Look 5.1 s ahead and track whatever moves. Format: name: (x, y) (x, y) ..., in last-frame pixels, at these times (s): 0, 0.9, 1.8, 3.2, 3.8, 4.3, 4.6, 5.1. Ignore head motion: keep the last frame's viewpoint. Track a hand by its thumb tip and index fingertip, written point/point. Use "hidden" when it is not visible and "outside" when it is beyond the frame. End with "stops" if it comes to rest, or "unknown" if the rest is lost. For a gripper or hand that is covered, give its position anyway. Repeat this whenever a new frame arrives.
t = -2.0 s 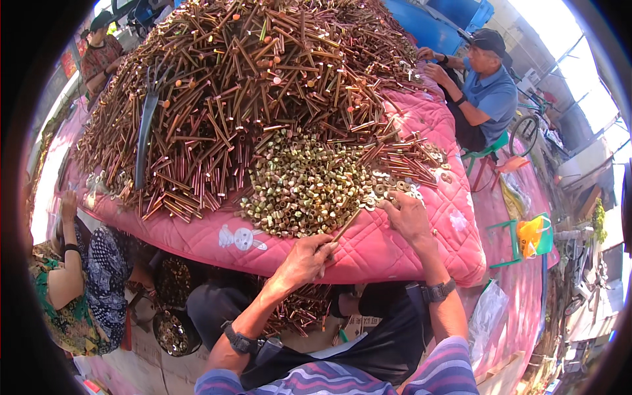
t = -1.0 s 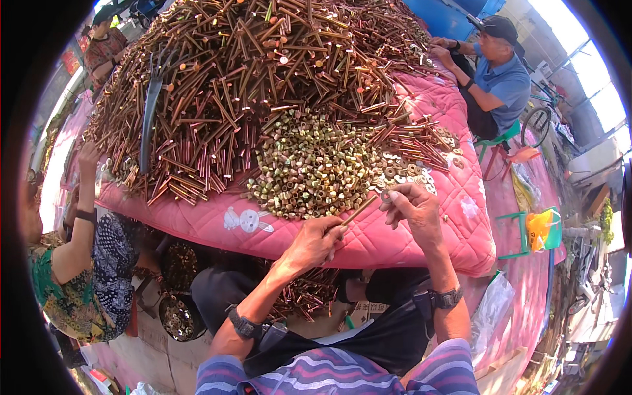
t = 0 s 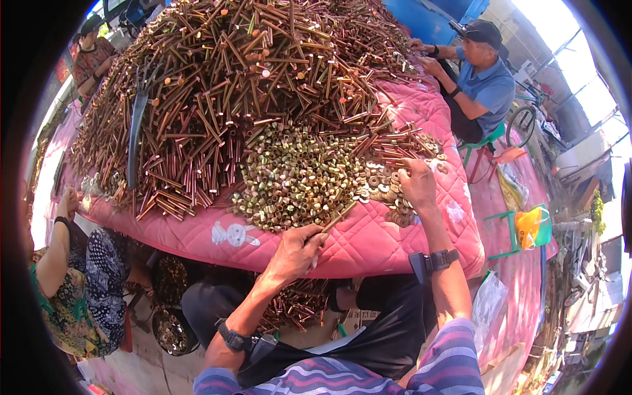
long brass-colored bolt: (335, 221) (333, 225) (330, 230) (319, 228) (321, 227) (324, 227) (331, 228) (333, 230)
copper-colored metal sleeve: hidden (377, 197) (376, 203) (331, 218) (330, 217) (333, 219) (337, 224) (340, 227)
brass-colored hex nut: hidden hidden hidden hidden hidden (362, 203) (359, 215) (361, 219)
right hand: (401, 170)/(405, 158) (375, 204)/(372, 198) (377, 205)/(374, 200) (349, 183)/(353, 180) (357, 188)/(357, 182) (369, 202)/(365, 199) (369, 214)/(363, 206) (365, 223)/(360, 213)

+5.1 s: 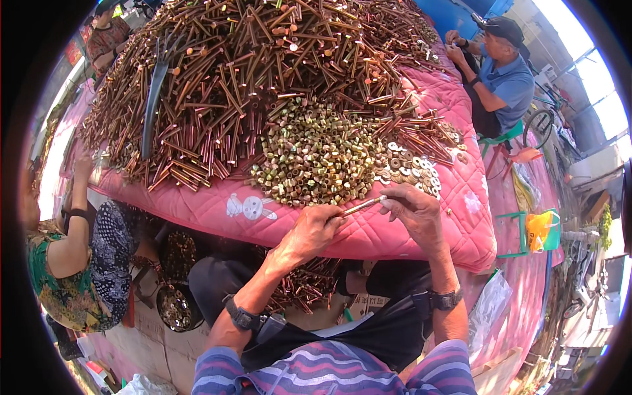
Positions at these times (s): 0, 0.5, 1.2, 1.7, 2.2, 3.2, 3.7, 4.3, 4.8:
long brass-colored bolt: (354, 209) (355, 216) (349, 218) (353, 221) (353, 227) (353, 228) (350, 233) (355, 239) hidden
copper-colored metal sleeve: (360, 206) (361, 214) (355, 215) (359, 219) (359, 225) (359, 227) (356, 233) (361, 238) hidden
brass-colored hex nut: (383, 199) (385, 207) (378, 210) (383, 212) (383, 221) (380, 223) (377, 229) (382, 235) hidden
left hand: (341, 219)/(340, 216) (341, 228)/(340, 228) (337, 228)/(337, 226) (341, 231)/(340, 231) (344, 235)/(340, 234) (341, 237)/(338, 236) (341, 241)/(338, 237) (344, 251)/(338, 246) (354, 268)/(347, 258)
right hand: (387, 204)/(383, 193) (388, 210)/(386, 202) (381, 211)/(379, 210) (385, 215)/(382, 209) (384, 219)/(387, 224) (380, 214)/(385, 230) (377, 224)/(382, 245) (388, 185)/(392, 197) (391, 128)/(388, 121)

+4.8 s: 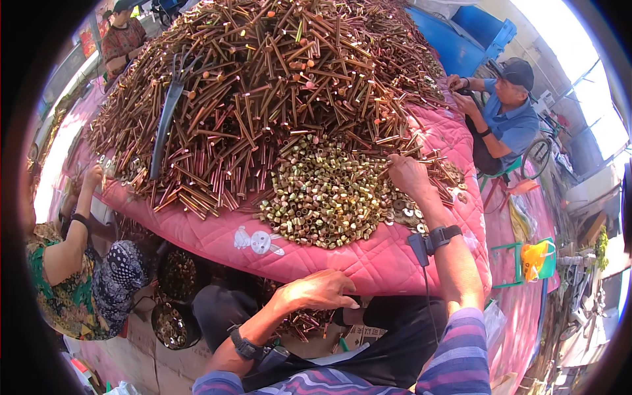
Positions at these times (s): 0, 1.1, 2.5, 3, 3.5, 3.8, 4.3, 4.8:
long brass-colored bolt: (386, 170) (374, 263) (363, 251) (362, 252) (364, 247) stops
small metal washer: hidden hidden (388, 242) (385, 245) (370, 245) (366, 243) stops
left hand: (356, 304)/(348, 293) (364, 275)/(359, 257) (349, 262)/(350, 268) (350, 261)/(349, 263) (353, 257)/(352, 261) (349, 256)/(350, 260) stops
right hand: (395, 167)/(392, 159) (403, 251)/(395, 248) (390, 247)/(388, 239) (388, 250)/(386, 240) (415, 196)/(415, 186) (409, 191)/(415, 185) (418, 211)/(415, 213) (411, 224)/(406, 226)

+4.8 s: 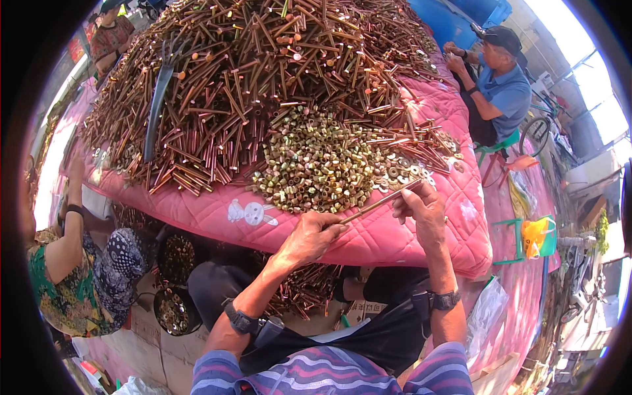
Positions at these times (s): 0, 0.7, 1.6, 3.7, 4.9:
copper-colored metal sleeve: (404, 189) (406, 195) (381, 208) (362, 213) (361, 223)
brass-colored hex nut: hidden hidden hidden (381, 206) (383, 219)
left hand: (344, 225)/(343, 231) (347, 227)/(340, 238) (351, 230)/(351, 233) (340, 225)/(340, 226) (337, 235)/(335, 234)
right hand: (407, 191)/(403, 193) (412, 195)/(407, 194) (385, 208)/(383, 209) (383, 213)/(383, 204) (386, 225)/(387, 216)

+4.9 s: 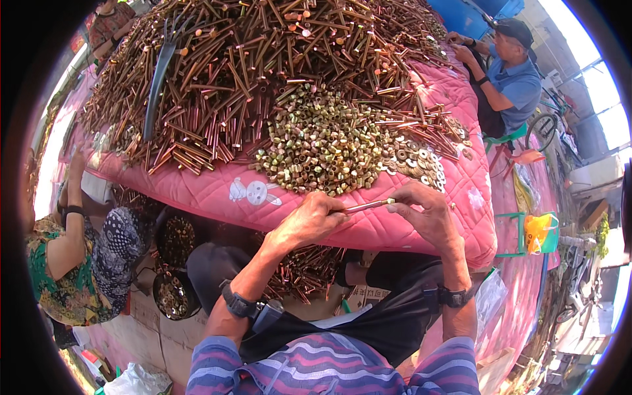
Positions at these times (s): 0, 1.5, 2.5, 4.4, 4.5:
left hand: (342, 217)/(340, 216) (346, 225)/(346, 222) (345, 227)/(341, 226) (354, 223)/(344, 227) (354, 223)/(344, 227)
right hand: (394, 209)/(395, 199) (388, 205)/(393, 213) (384, 207)/(391, 227) (404, 131)/(410, 136) (408, 133)/(413, 139)

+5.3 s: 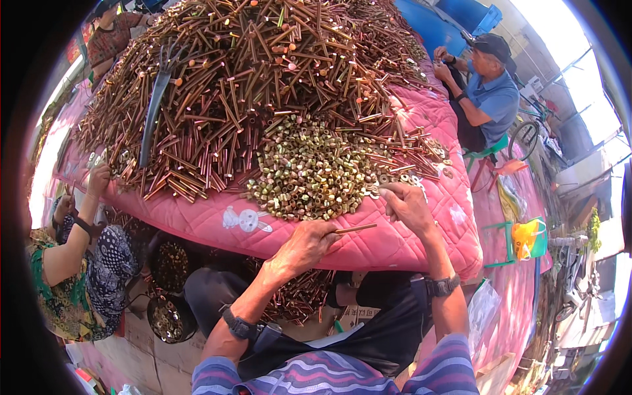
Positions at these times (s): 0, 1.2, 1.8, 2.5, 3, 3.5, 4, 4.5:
long brass-colored bolt: (351, 229) (358, 223) (344, 216) (353, 216) (344, 212) (344, 211) (344, 214) (348, 219)
small metal washer: (375, 192) hidden (368, 206) (351, 218) hidden hidden hidden hidden
copper-colored metal sleeve: hidden hidden hidden hidden hidden (389, 177) (384, 185) (367, 205)
left hand: (339, 239)/(337, 235) (346, 231)/(347, 231) (336, 226)/(340, 230) (342, 228)/(346, 227) (337, 223)/(339, 223) (336, 222)/(337, 226) (333, 224)/(332, 233) (345, 227)/(345, 227)
right hand: (382, 195)/(381, 194) (382, 210)/(380, 205) (374, 204)/(368, 198) (363, 221)/(355, 209) (386, 168)/(388, 160) (391, 178)/(394, 162) (383, 188)/(387, 168) (375, 200)/(378, 191)

